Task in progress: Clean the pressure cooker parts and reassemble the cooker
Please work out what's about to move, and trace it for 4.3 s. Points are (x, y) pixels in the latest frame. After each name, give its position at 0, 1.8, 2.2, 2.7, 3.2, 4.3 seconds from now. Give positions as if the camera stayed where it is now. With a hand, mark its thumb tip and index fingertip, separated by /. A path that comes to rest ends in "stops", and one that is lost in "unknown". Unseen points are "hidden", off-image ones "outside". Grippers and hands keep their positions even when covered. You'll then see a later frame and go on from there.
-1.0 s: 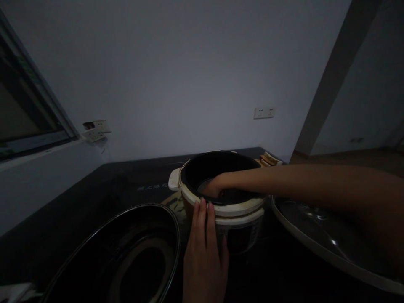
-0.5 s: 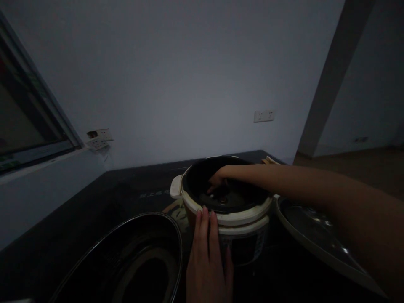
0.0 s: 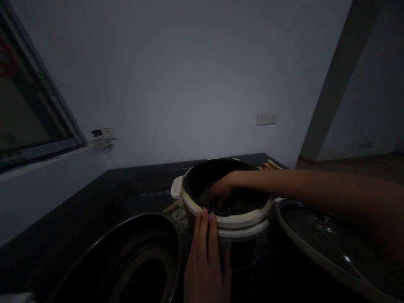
black cleaning cloth: (227, 201) (144, 165) (182, 185) (185, 182) (184, 178) (230, 230)
left hand: (215, 245)/(214, 217) (143, 166)/(151, 165) (183, 191)/(186, 190) (186, 187)/(189, 184) (185, 180)/(190, 183) (227, 259)/(251, 217)
right hand: (219, 206)/(213, 201) (266, 225)/(249, 217) (273, 230)/(258, 224) (254, 233)/(249, 212) (255, 232)/(248, 211) (285, 245)/(280, 221)

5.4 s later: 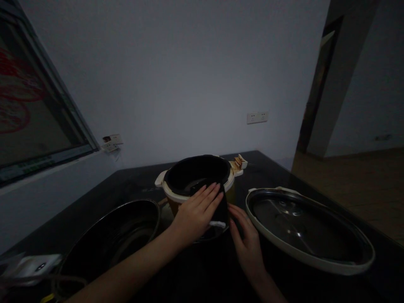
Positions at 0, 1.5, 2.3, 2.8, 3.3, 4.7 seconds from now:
black cleaning cloth: (214, 206) (236, 161) (223, 163) (198, 154) (219, 158) (188, 216)
left hand: (212, 212)/(223, 195) (241, 170)/(235, 167) (227, 164)/(226, 159) (203, 160)/(203, 156) (222, 160)/(220, 158) (194, 238)/(197, 210)
right hand: (231, 221)/(224, 208) (229, 219)/(228, 201) (228, 221)/(226, 203) (226, 222)/(225, 204) (228, 221)/(226, 204) (230, 217)/(232, 201)

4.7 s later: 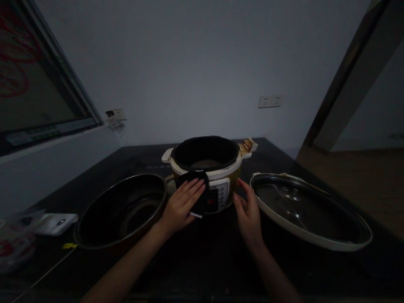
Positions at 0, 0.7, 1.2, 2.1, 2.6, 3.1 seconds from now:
black cleaning cloth: (195, 190) (223, 190) (219, 202) (215, 188) (209, 220) (194, 198)
left hand: (199, 210)/(204, 186) (229, 198)/(239, 184) (223, 219)/(233, 209) (218, 202)/(233, 186) (206, 235)/(221, 229) (194, 208)/(206, 198)
right hand: (235, 195)/(238, 181) (240, 194)/(243, 181) (245, 192)/(243, 181) stops

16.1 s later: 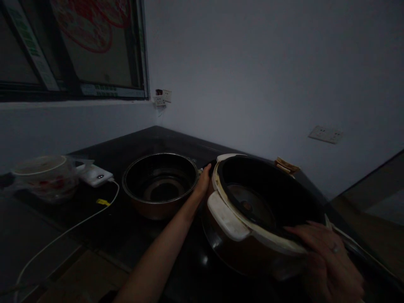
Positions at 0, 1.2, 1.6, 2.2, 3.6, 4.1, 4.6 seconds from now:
black cleaning cloth: hidden (203, 191) (206, 211) (199, 199) hidden hidden hidden
pressure cooker base: (265, 217) (267, 220) (269, 222) (266, 219) (265, 219) (263, 219) (258, 207)
right hand: (305, 251)/(287, 233) (306, 247)/(288, 233) (306, 247)/(289, 234) (305, 246)/(288, 234) (291, 252)/(294, 226) (297, 254)/(312, 229) (272, 231)/(284, 211)

